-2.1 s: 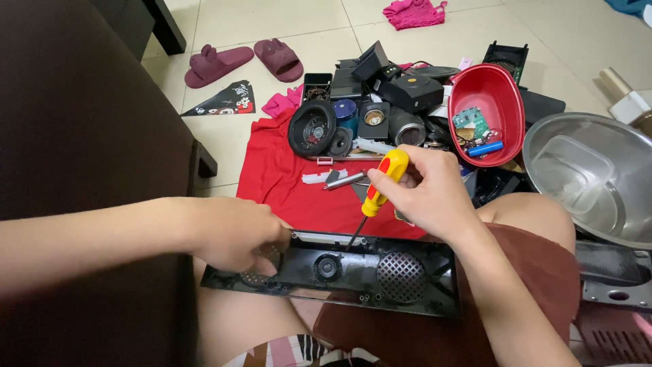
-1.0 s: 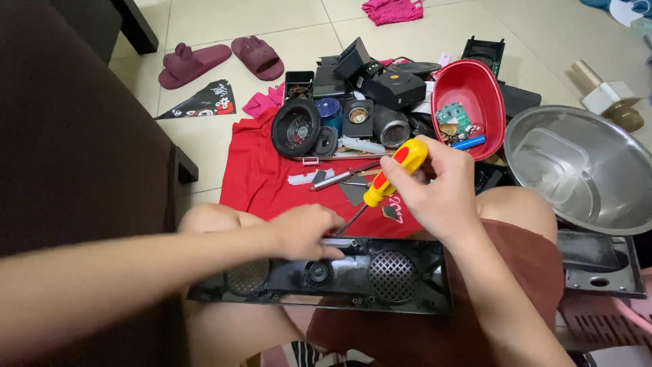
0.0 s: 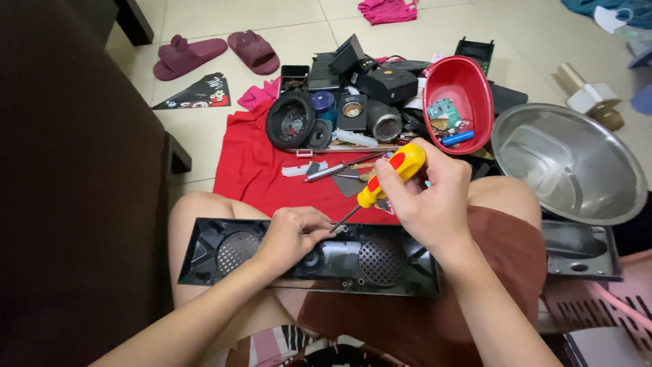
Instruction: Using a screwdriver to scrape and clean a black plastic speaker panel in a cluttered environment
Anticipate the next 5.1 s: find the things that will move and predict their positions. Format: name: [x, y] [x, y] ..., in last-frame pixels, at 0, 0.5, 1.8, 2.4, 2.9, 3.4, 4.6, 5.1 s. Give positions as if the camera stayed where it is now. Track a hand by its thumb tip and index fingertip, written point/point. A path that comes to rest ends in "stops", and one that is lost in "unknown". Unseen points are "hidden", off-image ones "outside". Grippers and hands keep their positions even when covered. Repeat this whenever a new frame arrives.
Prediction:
yellow and red screwdriver: [373, 193] [367, 200] [355, 210] [355, 208] [348, 200] [354, 192] [339, 193] [336, 192]
left hand: [331, 234]/[332, 229] [323, 240]/[321, 231] [341, 232]/[339, 222] [345, 231]/[344, 222] stops
right hand: [378, 165]/[389, 165] [377, 176]/[389, 176] [360, 180]/[375, 200] [359, 180]/[374, 189] [346, 173]/[362, 183] [344, 151]/[374, 164] [319, 125]/[346, 147] [377, 105]/[343, 168]

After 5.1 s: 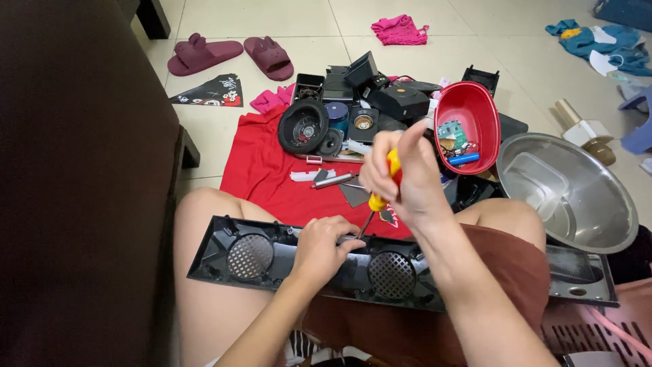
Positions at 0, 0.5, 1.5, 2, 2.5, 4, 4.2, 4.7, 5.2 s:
yellow and red screwdriver: [380, 198] [385, 189] [381, 191] [381, 201] [382, 197] [490, 233] [483, 251] [481, 255] [424, 218]
left hand: [361, 243]/[359, 235] [362, 240]/[358, 232] [356, 244]/[355, 235] [356, 246]/[355, 237] [357, 247]/[354, 238] [401, 218]/[402, 215] [425, 185]/[425, 184] [417, 199]/[408, 196] [274, 227]/[268, 213]
right hand: [431, 123]/[387, 177] [375, 176]/[403, 160] [362, 147]/[388, 157] [355, 182]/[378, 187] [392, 197]/[379, 169] [556, 185]/[539, 196] [533, 206]/[525, 220] [527, 210]/[516, 220] [455, 169]/[455, 179]

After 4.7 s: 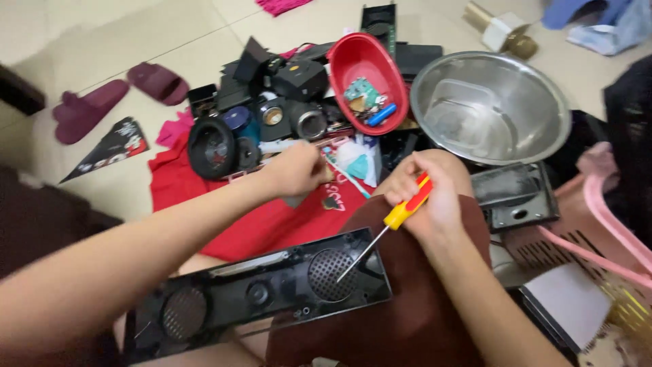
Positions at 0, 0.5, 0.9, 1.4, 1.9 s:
yellow and red screwdriver: [393, 219] [318, 209] [313, 224] [300, 224] [287, 236]
left hand: [323, 179]/[316, 179] [121, 317]/[107, 306] [153, 292]/[144, 275] [190, 299]/[183, 287] [117, 317]/[114, 305]
right hand: [421, 151]/[413, 168] [327, 143]/[331, 154] [318, 159]/[321, 170] [310, 157]/[313, 168] [290, 169]/[296, 181]

